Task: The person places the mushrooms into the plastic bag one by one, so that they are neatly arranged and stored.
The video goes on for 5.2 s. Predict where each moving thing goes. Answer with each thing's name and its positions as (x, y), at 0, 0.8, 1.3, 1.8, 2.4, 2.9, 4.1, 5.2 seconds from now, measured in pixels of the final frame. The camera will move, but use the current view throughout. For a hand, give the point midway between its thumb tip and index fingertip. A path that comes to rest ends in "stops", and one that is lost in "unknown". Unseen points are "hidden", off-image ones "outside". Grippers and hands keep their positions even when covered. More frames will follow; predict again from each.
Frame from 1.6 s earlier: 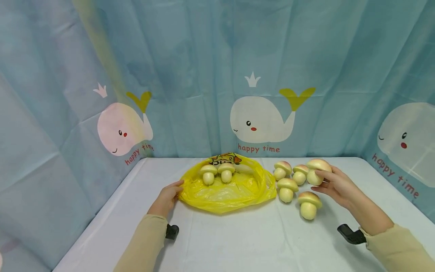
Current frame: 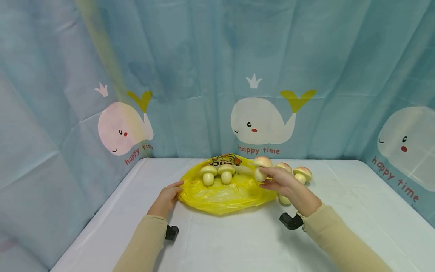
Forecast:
pale yellow toy mushroom: (262, 168) (245, 171) (245, 174) stops
right hand: (255, 169) (240, 172) (240, 177) (241, 179) (240, 176) (239, 179) (242, 179) (263, 172)

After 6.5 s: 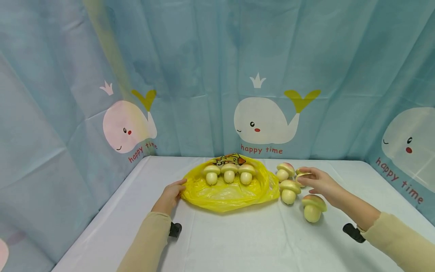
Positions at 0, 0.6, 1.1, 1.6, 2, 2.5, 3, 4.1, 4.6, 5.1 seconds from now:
pale yellow toy mushroom: (313, 208) (313, 208) (313, 208) (313, 208) (313, 208) (313, 206) (313, 202) (310, 193) (307, 190) (302, 187)
right hand: (295, 176) (304, 184) (308, 193) (309, 199) (309, 199) (309, 198) (310, 194) (306, 186) (304, 185) (300, 181)

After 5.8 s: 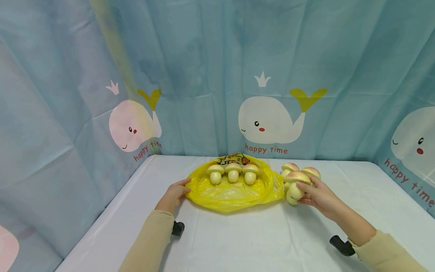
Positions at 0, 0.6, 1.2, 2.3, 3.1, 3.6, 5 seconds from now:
pale yellow toy mushroom: (297, 184) (289, 183) (280, 183) (266, 188) (252, 187) (244, 185) (207, 188)
right hand: (295, 180) (286, 178) (278, 177) (265, 183) (252, 182) (242, 182) (206, 188)

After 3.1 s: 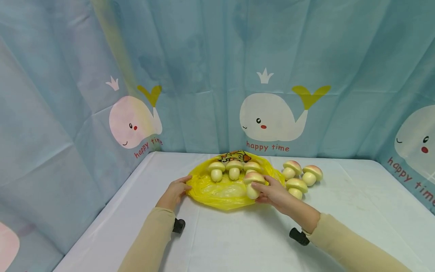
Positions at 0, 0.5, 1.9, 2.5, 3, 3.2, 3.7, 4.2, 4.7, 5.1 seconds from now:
pale yellow toy mushroom: (254, 185) (245, 183) (208, 186) stops
right hand: (253, 180) (243, 180) (207, 186) (206, 193) (206, 194) (206, 195) (219, 189) (236, 187) (256, 185) (272, 181)

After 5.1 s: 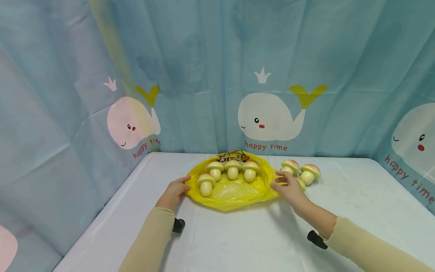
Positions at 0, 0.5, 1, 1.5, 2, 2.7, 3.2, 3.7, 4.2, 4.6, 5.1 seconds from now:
pale yellow toy mushroom: (298, 187) (298, 187) (298, 187) (294, 189) (293, 189) (295, 187) (291, 183) (283, 180) (277, 178) (270, 179) (263, 178)
right hand: (270, 180) (287, 177) (295, 179) (293, 182) (292, 183) (295, 182) (290, 180) (280, 177) (273, 175) (269, 175) (260, 174)

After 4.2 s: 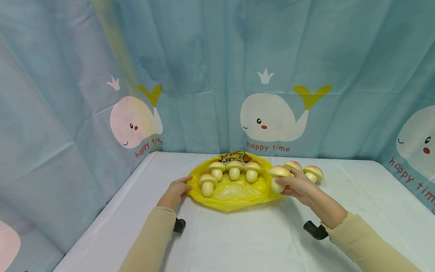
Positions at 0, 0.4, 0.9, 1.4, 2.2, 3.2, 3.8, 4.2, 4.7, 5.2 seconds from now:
pale yellow toy mushroom: (279, 179) (272, 180) (264, 179) (254, 181) (240, 185) (230, 187) stops
right hand: (275, 176) (271, 176) (262, 175) (252, 178) (237, 182) (228, 184) (225, 184) (227, 186) stops

